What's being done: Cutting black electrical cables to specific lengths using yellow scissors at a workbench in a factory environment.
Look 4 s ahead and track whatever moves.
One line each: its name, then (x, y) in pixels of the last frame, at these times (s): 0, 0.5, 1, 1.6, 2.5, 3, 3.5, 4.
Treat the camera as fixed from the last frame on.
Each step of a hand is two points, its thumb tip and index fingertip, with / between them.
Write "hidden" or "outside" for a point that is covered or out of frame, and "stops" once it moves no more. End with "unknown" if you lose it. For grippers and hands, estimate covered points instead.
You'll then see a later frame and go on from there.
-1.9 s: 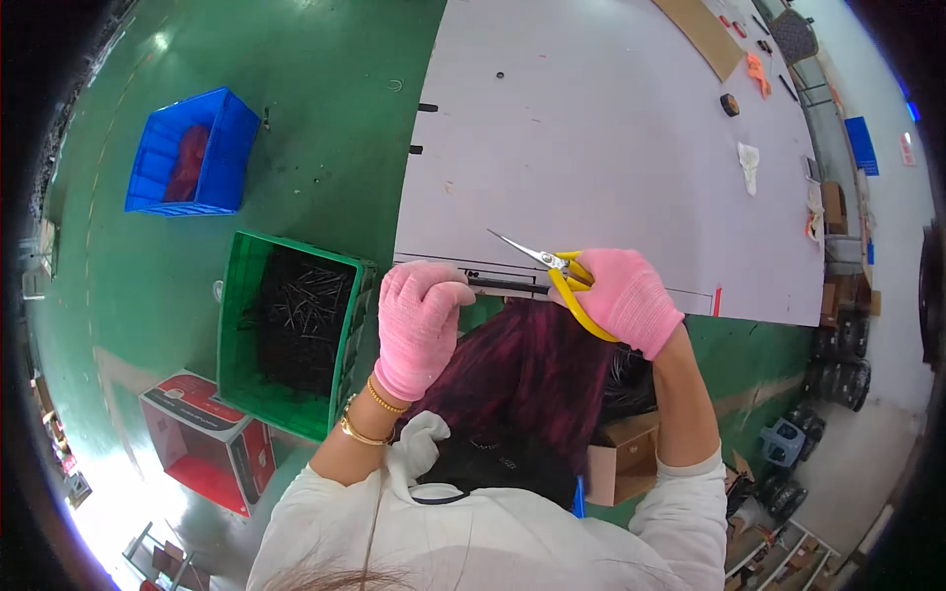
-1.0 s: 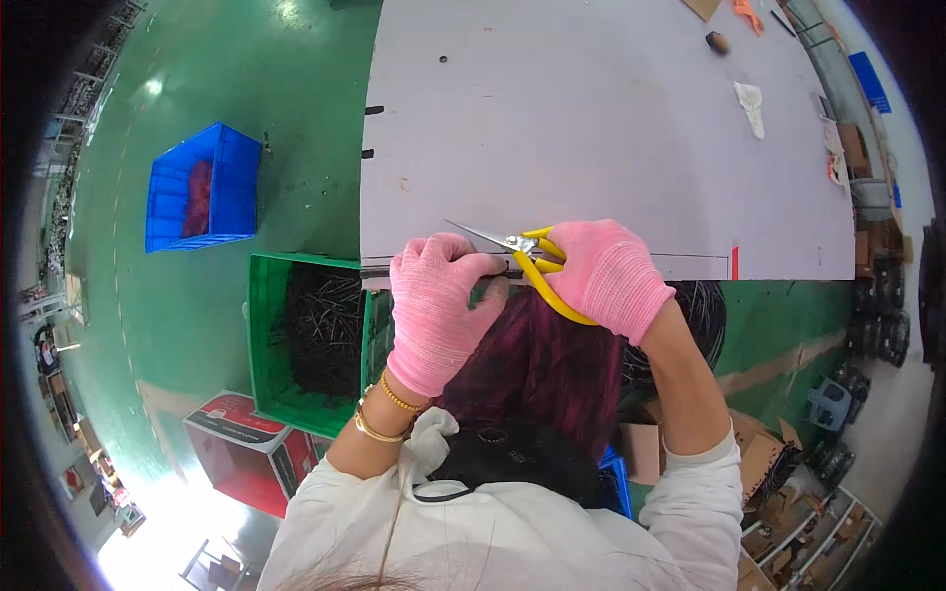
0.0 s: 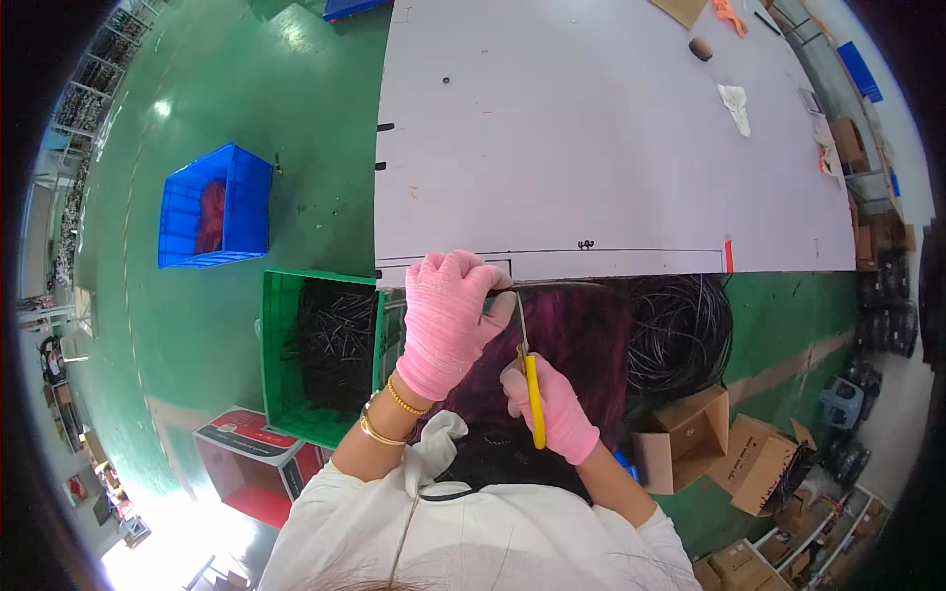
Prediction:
yellow-handled scissors: (529, 362) (528, 357) (533, 367) (559, 386) (523, 279) stops
long black cable bundle: (550, 284) (552, 287) (563, 293) (579, 300) (490, 282) (498, 273) stops
left hand: (498, 298)/(499, 284) (498, 298)/(501, 287) (504, 325)/(528, 281) (513, 341)/(546, 308) (469, 317)/(472, 296) (498, 291)/(496, 274) (493, 298)/(489, 274) (496, 296)/(491, 283)
right hand: (510, 380)/(509, 381) (506, 373)/(505, 376) (510, 383)/(513, 391) (529, 395)/(538, 392) (516, 288)/(520, 272) (528, 286)/(525, 267) (524, 284)/(526, 268) (529, 290)/(525, 271)

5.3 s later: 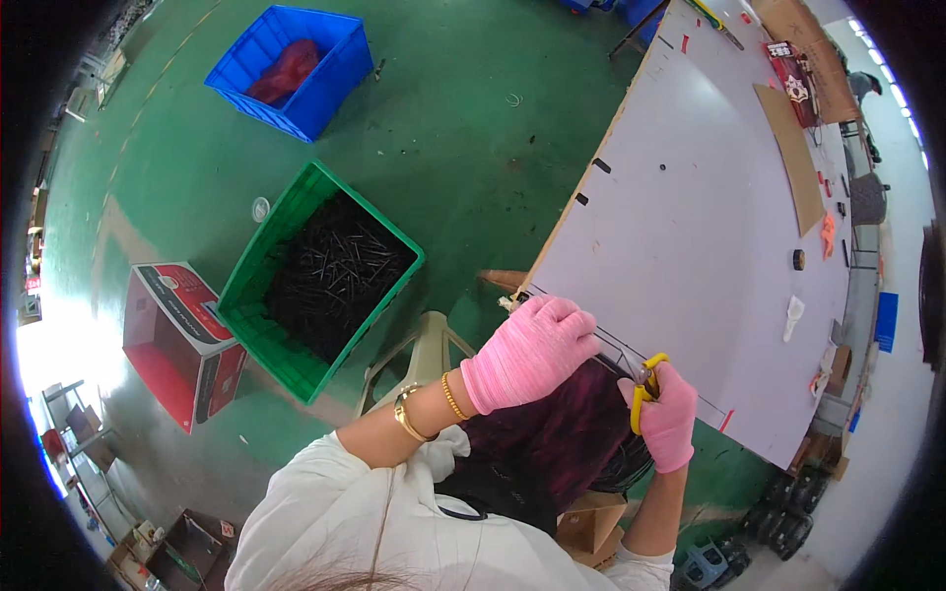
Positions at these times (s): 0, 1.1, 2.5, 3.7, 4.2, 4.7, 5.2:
yellow-handled scissors: (643, 383) (624, 347) (661, 429) (558, 429) (561, 440) (631, 444) (624, 406)
long black cable bundle: (609, 365) (604, 356) (621, 370) (632, 394) (646, 406) (629, 407) (573, 357)
left hand: (576, 356)/(589, 349) (585, 356)/(596, 347) (583, 352)/(591, 345) (585, 372)/(595, 370) (596, 404)/(629, 386) (584, 420)/(611, 409) (431, 308)/(442, 274)
right hand: (620, 381)/(645, 379) (623, 354)/(633, 349) (631, 417)/(634, 417) (540, 428)/(528, 432) (539, 439)/(534, 449) (607, 429)/(636, 421) (608, 401)/(626, 393)

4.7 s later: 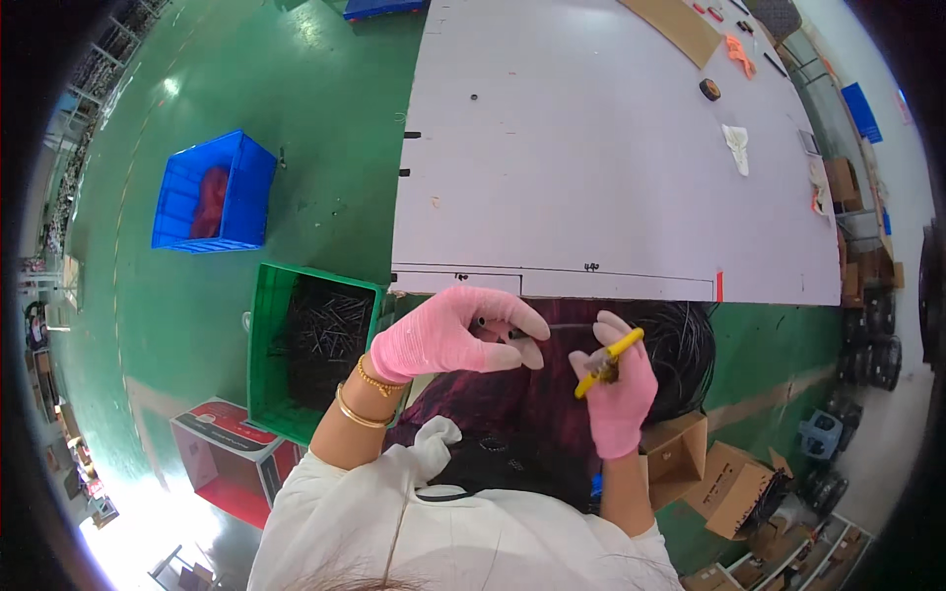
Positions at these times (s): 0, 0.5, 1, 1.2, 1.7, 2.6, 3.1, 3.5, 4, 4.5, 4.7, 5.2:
yellow-handled scissors: (606, 363) (564, 328) (544, 295) (543, 293) (548, 294) (548, 271) (534, 265) (529, 263) (524, 263) (601, 302) (551, 380) (528, 376)
long black cable bundle: (569, 327) (490, 306) (520, 292) (522, 287) (524, 287) (516, 291) (511, 290) (519, 290) (516, 287) (536, 291) (548, 294) (557, 307)
left hand: (506, 358)/(534, 337) (347, 323)/(338, 293) (502, 306)/(509, 287) (503, 304)/(511, 287) (501, 303)/(509, 292) (486, 301)/(490, 289) (484, 300)/(490, 287) (513, 297)/(514, 284) (506, 297)/(511, 283) (502, 290)/(503, 281) (505, 294)/(506, 283) (507, 308)/(509, 298)
right hand: (575, 359)/(595, 337) (550, 331)/(555, 315) (538, 301)/(544, 288) (536, 298)/(546, 287) (540, 297)/(548, 286) (545, 280)/(549, 260) (540, 273)/(561, 264) (536, 273)/(553, 265) (536, 276)/(548, 264) (565, 312)/(577, 304) (529, 393)/(540, 392) (518, 378)/(505, 389)

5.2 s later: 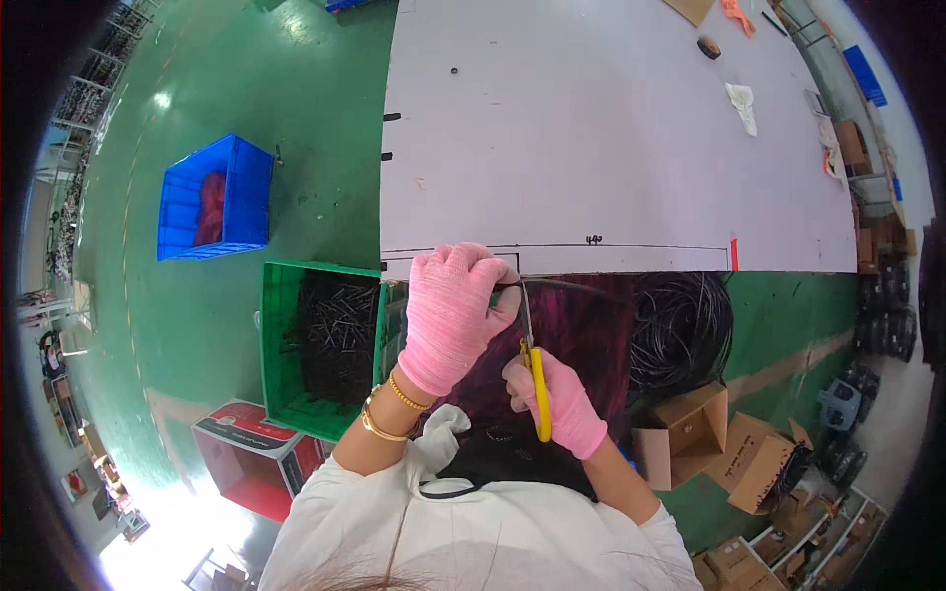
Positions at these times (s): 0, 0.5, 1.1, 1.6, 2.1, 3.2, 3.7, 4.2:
yellow-handled scissors: (534, 358) (531, 356) (535, 363) (535, 377) (608, 331) (528, 266) (524, 267) (518, 266)
long black cable bundle: (557, 284) (557, 284) (572, 289) (593, 306) (566, 317) (506, 271) stops
short black cable pieces: hidden hidden hidden (502, 309) (477, 334) hidden hidden hidden
left hand: (504, 289)/(505, 279) (504, 288)/(503, 278) (509, 310)/(541, 262) (517, 334)/(557, 310) (493, 362)/(535, 326) (496, 288)/(496, 269) stops
right hand: (524, 360)/(512, 372) (516, 364)/(508, 373) (513, 379)/(517, 387) (505, 389)/(515, 398) (588, 327)/(598, 307) (522, 282)/(526, 262) stops

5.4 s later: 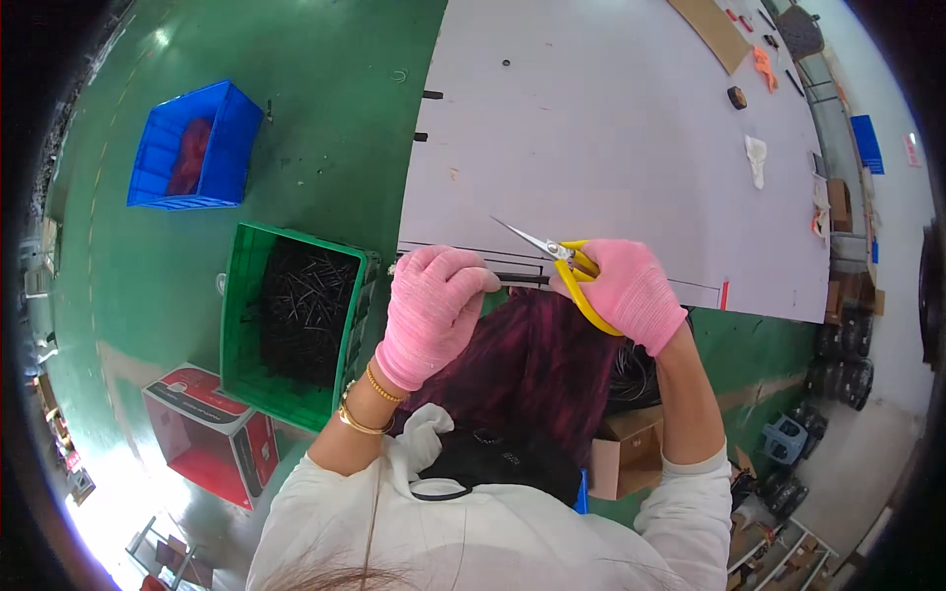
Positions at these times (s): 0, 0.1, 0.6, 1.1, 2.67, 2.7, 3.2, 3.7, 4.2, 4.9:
yellow-handled scissors: (565, 262) (562, 262) (551, 260) (546, 260) (528, 364) (528, 365) (540, 369) (562, 383) (578, 375) (607, 360)
long black cable bundle: (520, 278) (520, 279) (528, 278) (529, 279) (573, 303) (574, 304) (586, 304) hidden hidden (531, 323)
left hand: (476, 291)/(491, 285) (478, 292)/(494, 286) (516, 286)/(526, 269) (514, 288)/(520, 269) (512, 303)/(522, 298) (512, 304)/(522, 298) (519, 309)/(543, 274) (563, 352)/(589, 322) (567, 371)/(589, 346) (407, 351)/(397, 284)
right hand: (560, 272)/(570, 251) (559, 273)/(573, 256) (550, 273)/(573, 261) (551, 272)/(573, 269) (513, 372)/(502, 382) (514, 371)/(502, 382) (511, 376)/(512, 389) (540, 373)/(536, 391) (600, 323)/(617, 306) (575, 339)/(583, 335)

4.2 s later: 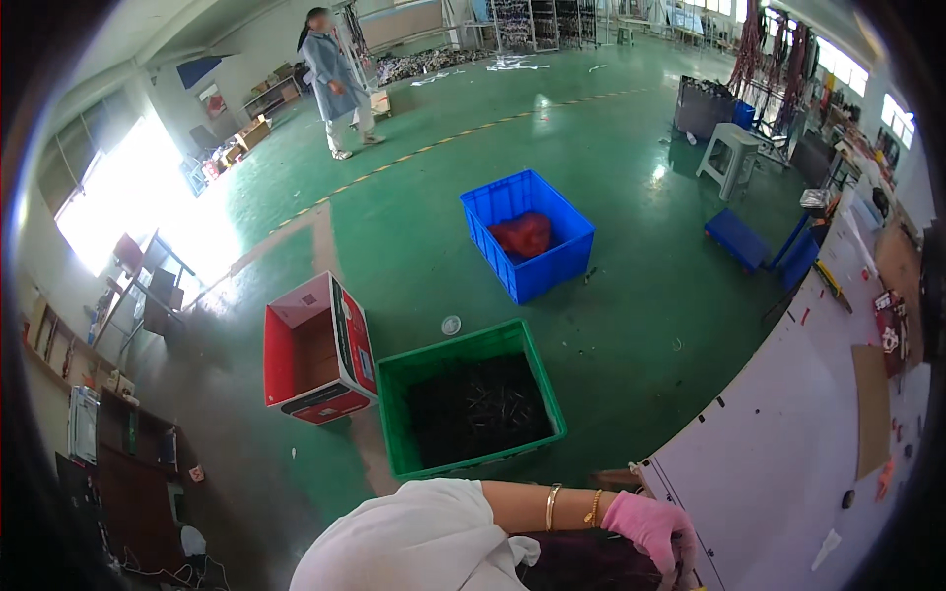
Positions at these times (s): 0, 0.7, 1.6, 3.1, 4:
yellow-handled scissors: outside outside (688, 550) stops
long black cable bundle: hidden (655, 546) (681, 529) (671, 530) (678, 536)
left hand: (663, 572)/(677, 572) (603, 503)/(634, 471) (661, 529)/(680, 522) (655, 530)/(664, 526) (657, 534)/(664, 529)
right hand: (674, 577)/(690, 575) (665, 569)/(672, 570) (675, 542)/(687, 547) stops

